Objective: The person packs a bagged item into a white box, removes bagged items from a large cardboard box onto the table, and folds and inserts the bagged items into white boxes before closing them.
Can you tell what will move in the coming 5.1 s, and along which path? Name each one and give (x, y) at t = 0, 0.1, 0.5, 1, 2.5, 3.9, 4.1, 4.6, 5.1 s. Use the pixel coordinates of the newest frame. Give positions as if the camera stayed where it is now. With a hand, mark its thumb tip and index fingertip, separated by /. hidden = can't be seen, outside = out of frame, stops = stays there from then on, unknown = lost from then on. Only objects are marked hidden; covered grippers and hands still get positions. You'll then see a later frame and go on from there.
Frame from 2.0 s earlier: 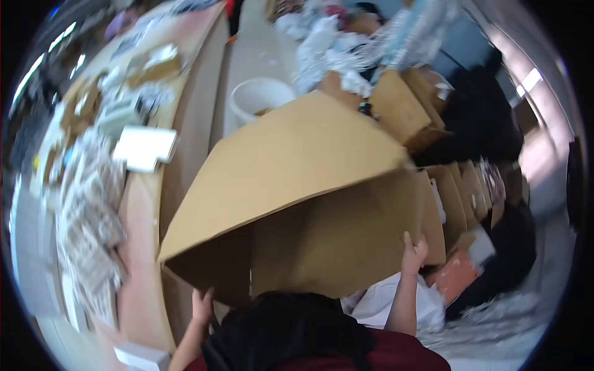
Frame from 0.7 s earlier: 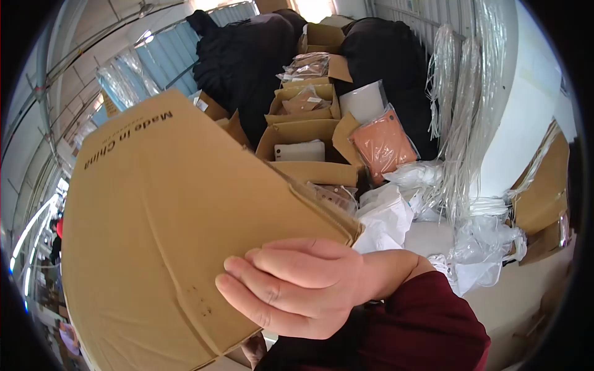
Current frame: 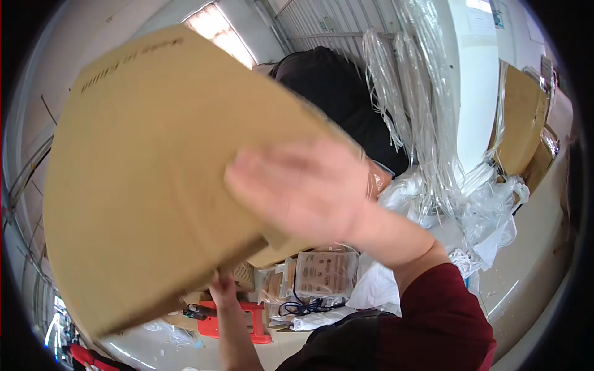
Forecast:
large brown cardboard box: (186, 176) (185, 141) (255, 150) (255, 150) (255, 150) hidden hidden hidden hidden
left hand: (214, 269)/(212, 263) (193, 236)/(193, 229) (205, 212)/(206, 216) (293, 335)/(293, 334) unknown
right hand: (275, 188)/(251, 169) (278, 94)/(263, 76) (318, 166)/(317, 156) (338, 233)/(339, 228) (356, 361)/(360, 359) outside outside unknown

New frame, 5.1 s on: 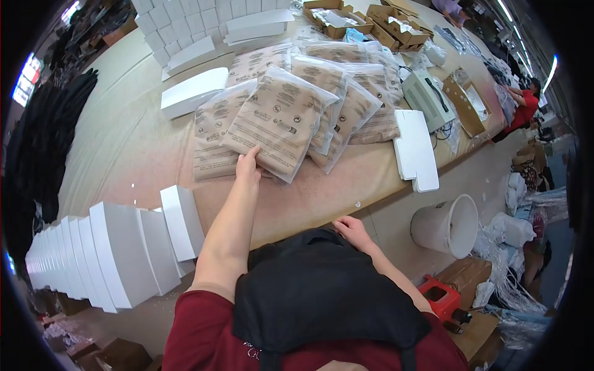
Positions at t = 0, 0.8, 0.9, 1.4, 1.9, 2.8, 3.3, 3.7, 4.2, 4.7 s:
tan garment in clear zip bag: (278, 122) (276, 199) (280, 200) (276, 192) (273, 192) (276, 213) (271, 202) (275, 197) (264, 193) (284, 171)
left hand: (258, 146)/(254, 145) (286, 259)/(273, 252) (280, 256)/(272, 243) (263, 243)/(263, 237) (273, 233)/(272, 220) (264, 256)/(268, 243) (246, 205)/(249, 202) (253, 191)/(247, 190) (253, 186)/(246, 186) (270, 149)/(264, 144)
right hand: (335, 225)/(335, 223) (319, 230)/(305, 223) (320, 229)/(306, 222) (317, 215)/(314, 214) (312, 204)/(311, 200) (311, 232)/(306, 226) (289, 184)/(290, 188) (289, 178)/(293, 169) (269, 193)/(265, 174) (296, 187)/(286, 169)

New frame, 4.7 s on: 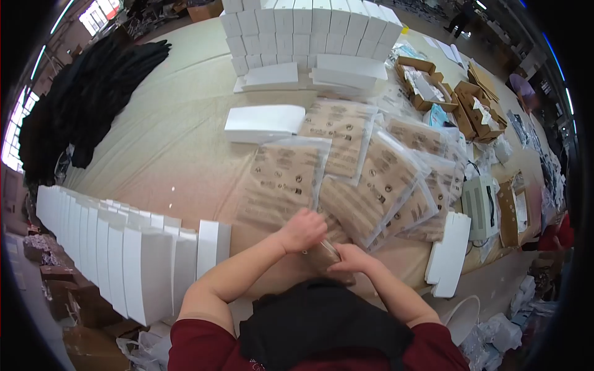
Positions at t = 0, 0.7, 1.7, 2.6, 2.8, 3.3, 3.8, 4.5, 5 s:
tan garment in clear zip bag: (327, 258) (337, 243) (365, 257) (306, 277) (306, 288) (304, 293) (311, 293) hidden hidden
white cardboard box: (264, 123) (250, 111) (306, 295) (305, 296) (304, 301) (309, 278) (310, 281) (309, 293) (292, 277)
left hand: (322, 235)/(318, 228) (285, 116)/(281, 105) (292, 277)/(299, 265) (285, 293)/(293, 275) (287, 299)/(291, 271) (291, 289)/(293, 284) (298, 286)/(299, 272) (288, 308)/(296, 294) (268, 252)/(268, 249)
right hand: (331, 272)/(328, 249) (351, 269)/(348, 255) (350, 295)/(356, 258) (321, 297)/(311, 276) (319, 309)/(320, 278) (322, 295)/(321, 295) (340, 293)/(342, 288) (328, 302)/(321, 285) (295, 249)/(293, 247)

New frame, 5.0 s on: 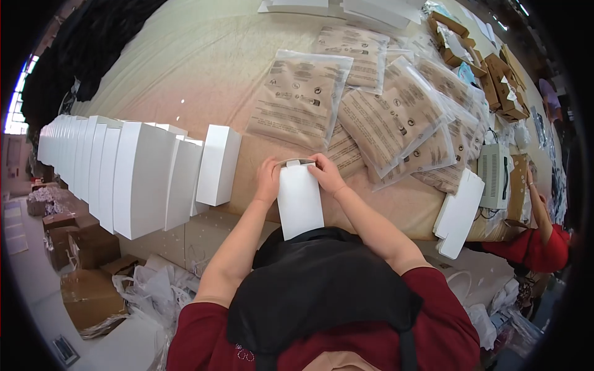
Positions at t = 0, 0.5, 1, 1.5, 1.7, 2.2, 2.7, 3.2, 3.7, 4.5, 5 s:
white cardboard box: (300, 199) (302, 199) (302, 201) (302, 201) (301, 200) (302, 201) (302, 200) (300, 196) (245, 154) (241, 173) (231, 179)
white cardboard box: (218, 164) (218, 164) (218, 164) (218, 164) (218, 164) (218, 164) (218, 164) (218, 164) (218, 164) (211, 168) (207, 176)
left hand: (279, 165)/(278, 164) (281, 163)/(286, 160) (287, 173)/(286, 173) (294, 170)/(292, 163) (293, 171)/(291, 164) (293, 170)/(293, 166) (290, 168)/(289, 165) (287, 179)/(276, 167) (249, 183)/(225, 160) (223, 202)/(197, 191) (273, 191)/(269, 167)
right hand: (308, 165)/(307, 163) (307, 158)/(307, 158) (306, 174)/(308, 167) (304, 172)/(301, 161) (304, 173)/(300, 161) (305, 171)/(301, 164) (304, 168)/(302, 164) (306, 175)/(311, 158) (257, 173)/(264, 157) (234, 183)/(233, 176) (276, 185)/(271, 183)

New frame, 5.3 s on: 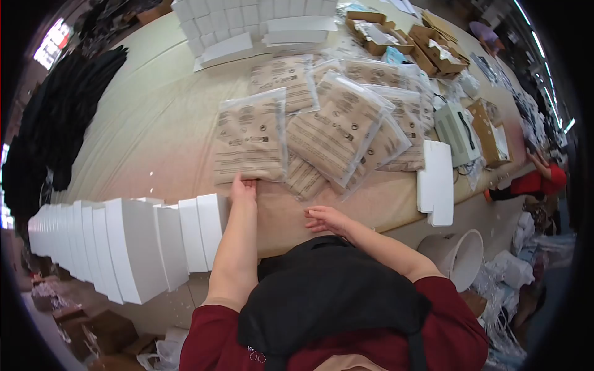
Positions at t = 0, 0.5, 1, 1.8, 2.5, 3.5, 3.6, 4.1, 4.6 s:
tan garment in clear zip bag: (251, 137) (284, 189) (281, 204) (281, 198) (290, 215) (286, 202) (288, 190) (284, 165) (278, 148)
left hand: (237, 170)/(241, 170) (287, 230)/(289, 228) (274, 256)/(277, 247) (277, 236)/(279, 224) (269, 218)/(270, 221) (280, 195)/(272, 194) (288, 189)/(279, 186) (206, 70)/(192, 65) (194, 72)/(202, 76)
right hand: (310, 211)/(305, 211) (311, 231)/(299, 221) (321, 240)/(311, 232) (315, 219)/(313, 209) (306, 204)/(308, 208) (301, 206)/(291, 185) (303, 204)/(291, 185) (310, 192)/(300, 182) (309, 183)/(299, 175)

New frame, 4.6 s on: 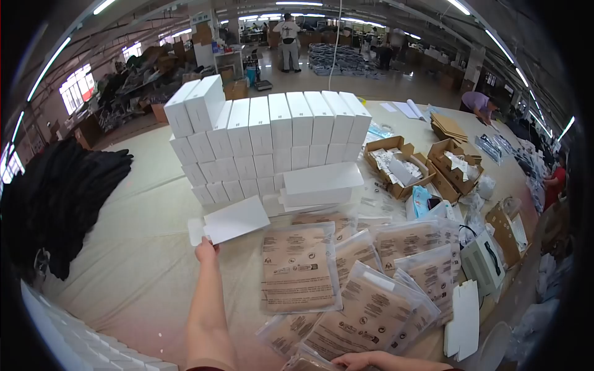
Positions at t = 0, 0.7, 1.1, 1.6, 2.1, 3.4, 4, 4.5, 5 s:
tan garment in clear zip bag: (311, 362) outside outside outside outside outside hidden hidden hidden
white cardboard box: (235, 220) outside outside outside outside outside outside outside outside
left hand: (202, 235)/(211, 239) outside outside outside outside outside outside outside outside
right hand: outside/(329, 369) outside outside outside outside outside outside outside outside

